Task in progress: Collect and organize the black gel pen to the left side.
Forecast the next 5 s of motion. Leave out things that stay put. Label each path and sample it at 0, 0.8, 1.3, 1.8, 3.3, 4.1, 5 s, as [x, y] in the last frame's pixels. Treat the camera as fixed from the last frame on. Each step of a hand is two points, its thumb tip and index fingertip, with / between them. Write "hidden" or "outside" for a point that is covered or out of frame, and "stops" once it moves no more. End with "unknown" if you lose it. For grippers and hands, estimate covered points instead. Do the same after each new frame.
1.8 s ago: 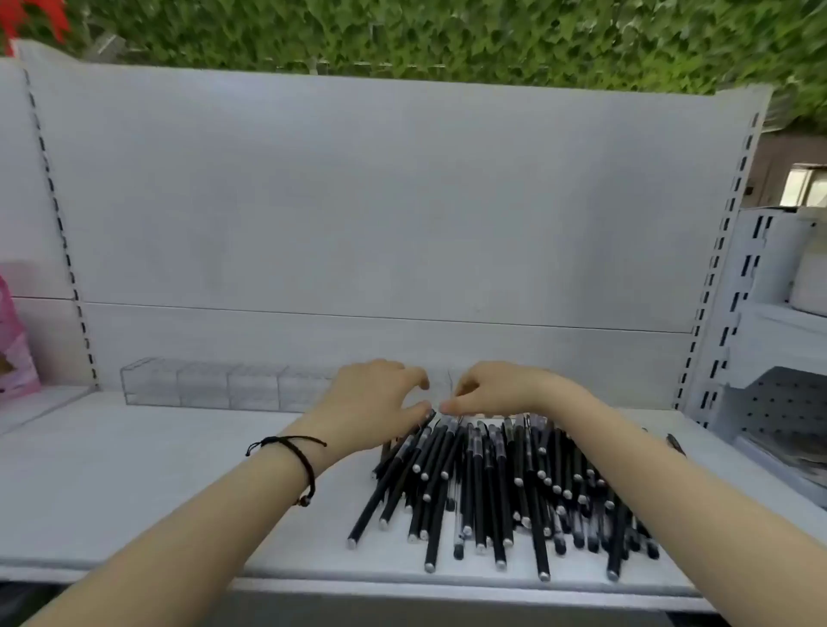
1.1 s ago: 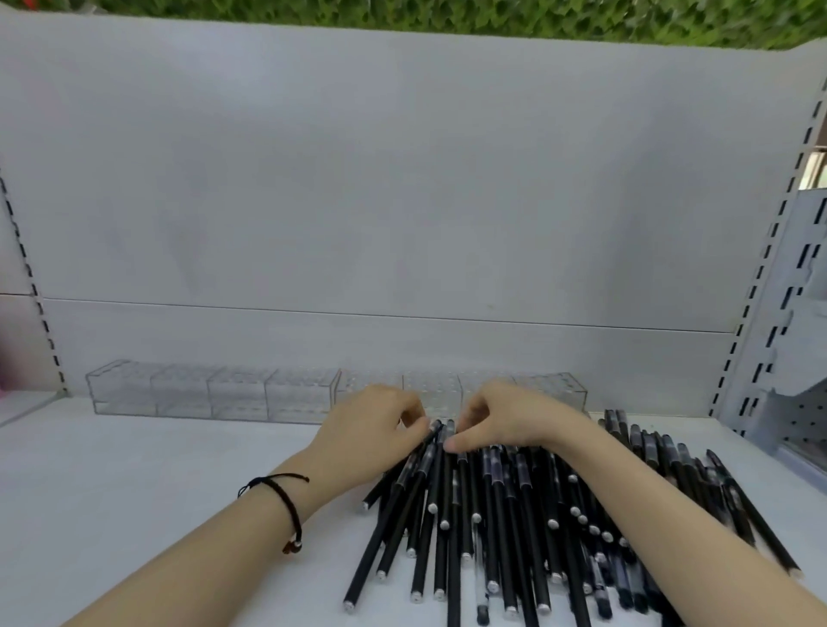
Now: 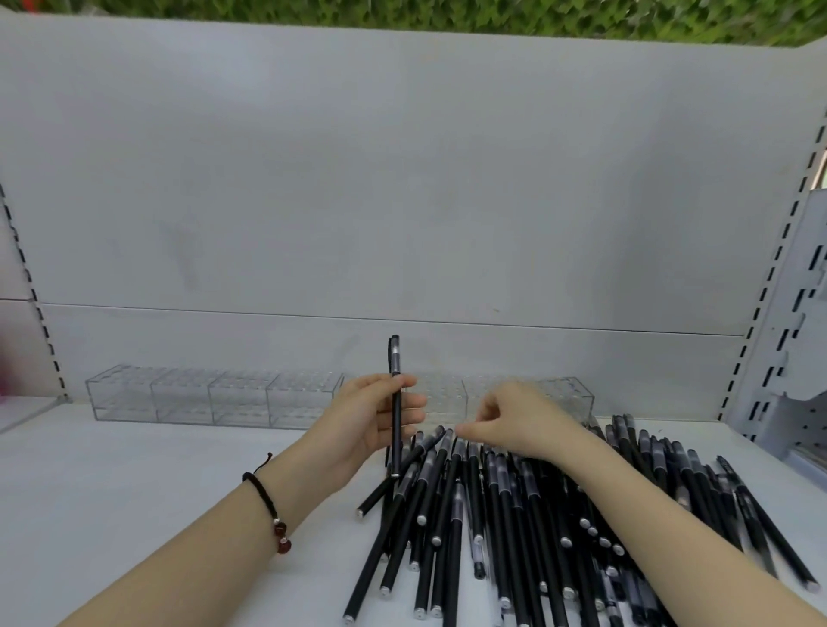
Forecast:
bunch of black gel pens: [395, 407] [398, 418] [416, 427] [379, 401] [384, 413] [403, 426] [365, 378]
black gel pen: hidden [445, 497] [437, 432] hidden hidden hidden hidden
pair of black gel pens: hidden hidden hidden hidden [498, 536] [482, 467] hidden
left hand: [406, 379]/[420, 381] [409, 390]/[424, 394] [432, 396]/[453, 406] [394, 362]/[409, 377] [393, 354]/[409, 386] [417, 373]/[431, 395] [395, 340]/[397, 349]
right hand: [450, 427]/[482, 434] [445, 438]/[487, 438] [437, 378]/[441, 377] [448, 431]/[484, 442] [464, 465]/[484, 457] [470, 401]/[460, 387] [436, 389]/[436, 383]

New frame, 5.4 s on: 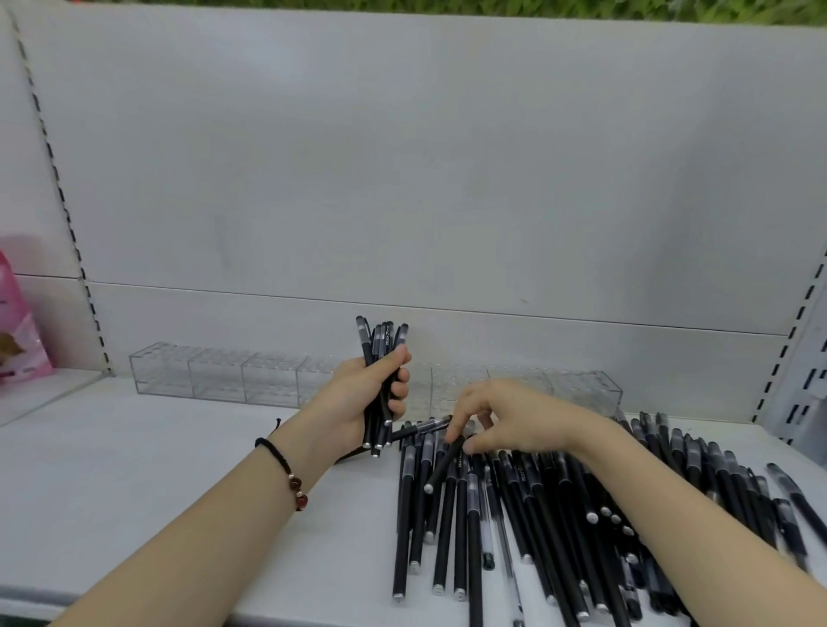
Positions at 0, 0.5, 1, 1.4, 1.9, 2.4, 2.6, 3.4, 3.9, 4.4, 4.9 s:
bunch of black gel pens: [381, 385] [404, 400] [390, 396] [373, 384] [379, 393] [373, 390] [371, 393] [370, 393] [366, 387] [388, 398] [373, 382]
black gel pen: [447, 460] [437, 417] [408, 412] hidden hidden hidden hidden hidden hidden hidden hidden
black gel pen: [395, 437] [395, 437] [395, 437] [390, 438] [415, 412] hidden hidden hidden hidden hidden hidden
pair of black gel pens: hidden hidden hidden hidden hidden [432, 490] [432, 490] [428, 470] [432, 449] [426, 381] hidden
left hand: [410, 346]/[412, 357] [435, 372]/[440, 384] [416, 359]/[429, 376] [397, 342]/[401, 357] [411, 356]/[415, 368] [410, 351]/[399, 369] [407, 354]/[397, 372] [402, 354]/[395, 369] [396, 356]/[396, 363] [416, 364]/[440, 375] [411, 345]/[399, 350]
right hand: [459, 449]/[444, 443] [448, 402]/[436, 395] [437, 394]/[432, 392] [446, 428]/[436, 414] [457, 364]/[446, 355] [441, 408]/[454, 412] [427, 423]/[451, 431] [402, 441]/[423, 420] [409, 414]/[426, 402] [417, 344]/[429, 332] [407, 349]/[421, 346]

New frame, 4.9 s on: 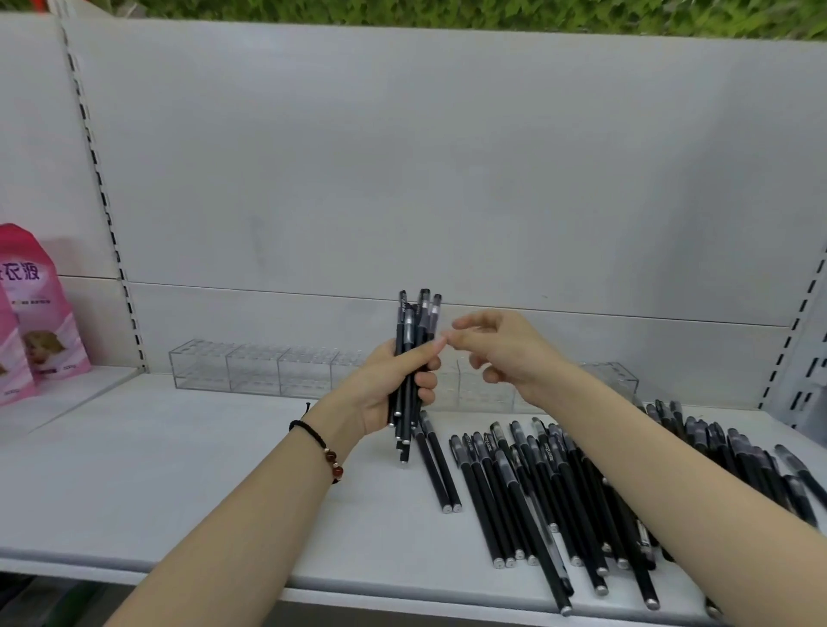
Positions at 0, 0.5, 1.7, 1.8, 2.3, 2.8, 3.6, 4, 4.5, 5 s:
bunch of black gel pens: [411, 372] [396, 361] [392, 363] [395, 363] [417, 371] [441, 377] [414, 381] [417, 384] [361, 364] [205, 400]
pair of black gel pens: [482, 502] [482, 502] [477, 483] [475, 483] [462, 384] [463, 366] hidden hidden hidden hidden
left hand: [447, 338]/[434, 343] [427, 322]/[415, 334] [425, 325]/[415, 338] [426, 323]/[418, 337] [444, 342]/[445, 341] [478, 366]/[465, 358] [454, 385]/[442, 366] [455, 392]/[436, 387] [362, 386]/[350, 365] [163, 409]/[167, 386]
right hand: [441, 342]/[453, 339] [437, 450]/[470, 434] [434, 449]/[442, 435] [437, 447]/[442, 435] [467, 343]/[471, 321] [451, 321]/[454, 298] [440, 324]/[431, 306] [454, 330]/[458, 314] [444, 381]/[436, 366] [304, 422]/[309, 406]

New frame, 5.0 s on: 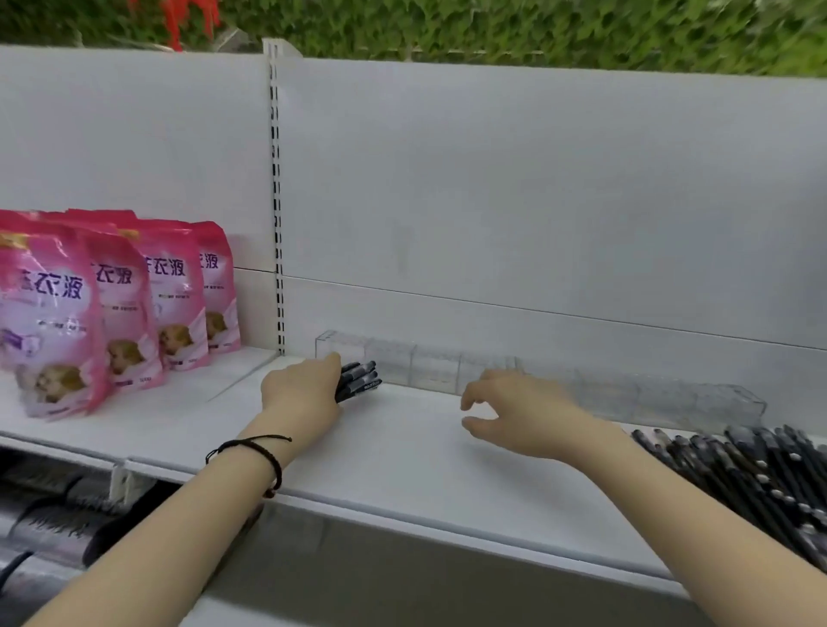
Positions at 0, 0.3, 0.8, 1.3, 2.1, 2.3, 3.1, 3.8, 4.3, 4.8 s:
bunch of black gel pens: [349, 383] [317, 389] [293, 406] stops
bunch of black gel pens: hidden hidden hidden hidden [606, 469] [597, 470] [569, 388] [539, 369] [532, 365] [552, 394]
pair of black gel pens: hidden hidden hidden hidden hidden hidden [597, 465] [602, 462] [600, 454] [597, 391]
left hand: [326, 386]/[327, 367] [319, 388]/[296, 371] [335, 410]/[319, 400] [494, 392]/[491, 363] [571, 380]/[557, 382] [566, 384]/[558, 390] [577, 377]/[586, 375] [543, 358]/[556, 353] [535, 352]/[549, 348] [558, 371]/[577, 381]
right hand: [461, 408]/[456, 396] [395, 417]/[396, 410] [414, 413]/[417, 395] [544, 401]/[544, 378] [577, 425]/[614, 431] [572, 430]/[595, 428] [587, 365]/[589, 370] [560, 436]/[571, 426] [562, 437]/[561, 421] [586, 363]/[585, 358]

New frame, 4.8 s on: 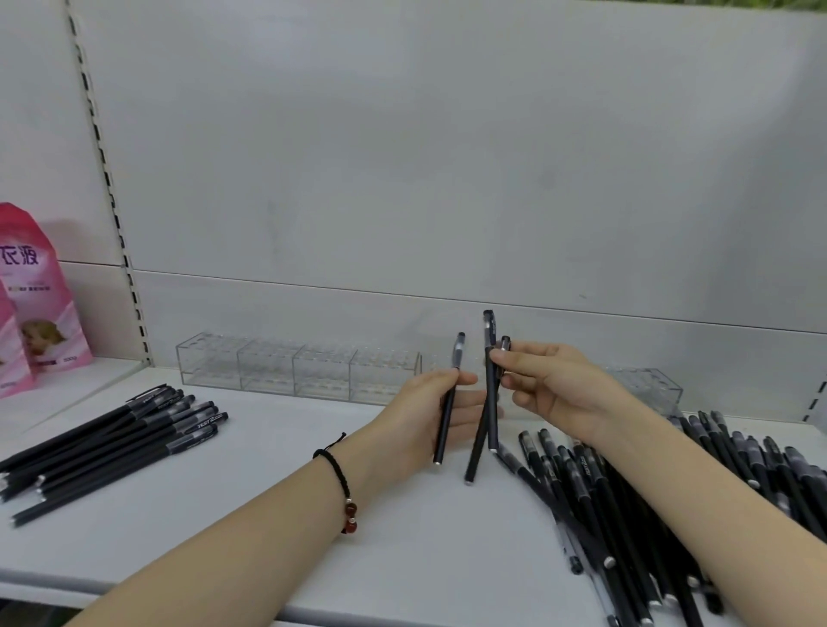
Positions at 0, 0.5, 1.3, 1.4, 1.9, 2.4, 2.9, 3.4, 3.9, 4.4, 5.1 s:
bunch of black gel pens: [450, 398] [463, 395] [456, 388] [458, 389] [442, 386] [442, 392] [456, 403] [466, 405] [468, 408] [490, 418] [501, 395]
pair of black gel pens: [490, 396] [470, 394] hidden hidden hidden hidden hidden hidden hidden hidden hidden
black gel pen: [554, 505] [554, 505] [532, 486] [531, 486] [527, 488] [530, 481] [522, 432] [489, 413] hidden hidden hidden
black gel pen: hidden hidden hidden hidden hidden hidden hidden [569, 495] [564, 496] [516, 420] hidden
clear-barreled gel pen: hidden [550, 505] [550, 505] [550, 505] [550, 505] [549, 491] [540, 489] [516, 500] stops
left hand: [457, 370]/[479, 379] [479, 373]/[493, 385] [468, 371]/[486, 373] [468, 374]/[486, 374] [450, 365]/[464, 371] [451, 371]/[467, 379] [469, 377]/[485, 387] [475, 369]/[491, 388] [489, 382]/[499, 394] [512, 392]/[522, 403] [525, 361]/[518, 378]
right hand: [485, 360]/[485, 354] [488, 352]/[495, 364] [491, 427]/[539, 426] [488, 435]/[531, 430] [472, 447]/[480, 428] [484, 431]/[480, 425] [488, 374]/[493, 358] [523, 390]/[542, 400] [514, 427]/[533, 426] [514, 341]/[524, 346] [558, 453]/[592, 445]

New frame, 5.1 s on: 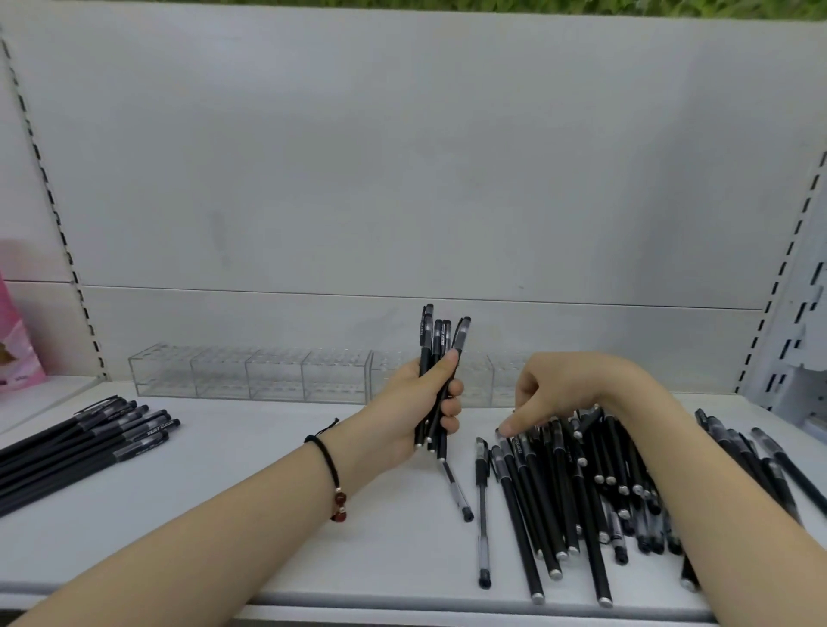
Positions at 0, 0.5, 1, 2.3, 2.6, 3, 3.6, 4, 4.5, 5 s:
bunch of black gel pens: [438, 383] [440, 378] [433, 373] [427, 376] [430, 380] [430, 380] [419, 378] [456, 388] [414, 371] [422, 378]
black gel pen: hidden [541, 489] [523, 459] hidden hidden hidden hidden hidden hidden hidden
pair of black gel pens: hidden hidden hidden [503, 492] [509, 491] [509, 488] [497, 451] [472, 394] hidden hidden
black gel pen: [518, 525] [518, 525] [518, 525] [518, 525] [518, 525] [518, 525] [518, 525] [518, 525] [492, 520] [514, 457]
left hand: [460, 349]/[455, 366] [469, 352]/[449, 371] [462, 347]/[447, 365] [454, 348]/[442, 366] [459, 352]/[446, 371] [458, 352]/[445, 370] [448, 351]/[445, 368] [486, 359]/[491, 374] [444, 339]/[446, 355] [451, 354]/[456, 358]
right hand: [495, 434]/[527, 424] [517, 461]/[511, 439] [501, 448]/[503, 428] [471, 439]/[468, 413] [468, 421]/[483, 415] [470, 434]/[500, 434] [459, 404]/[468, 396] [469, 335]/[473, 335] [455, 445]/[480, 444] [467, 391]/[477, 389]

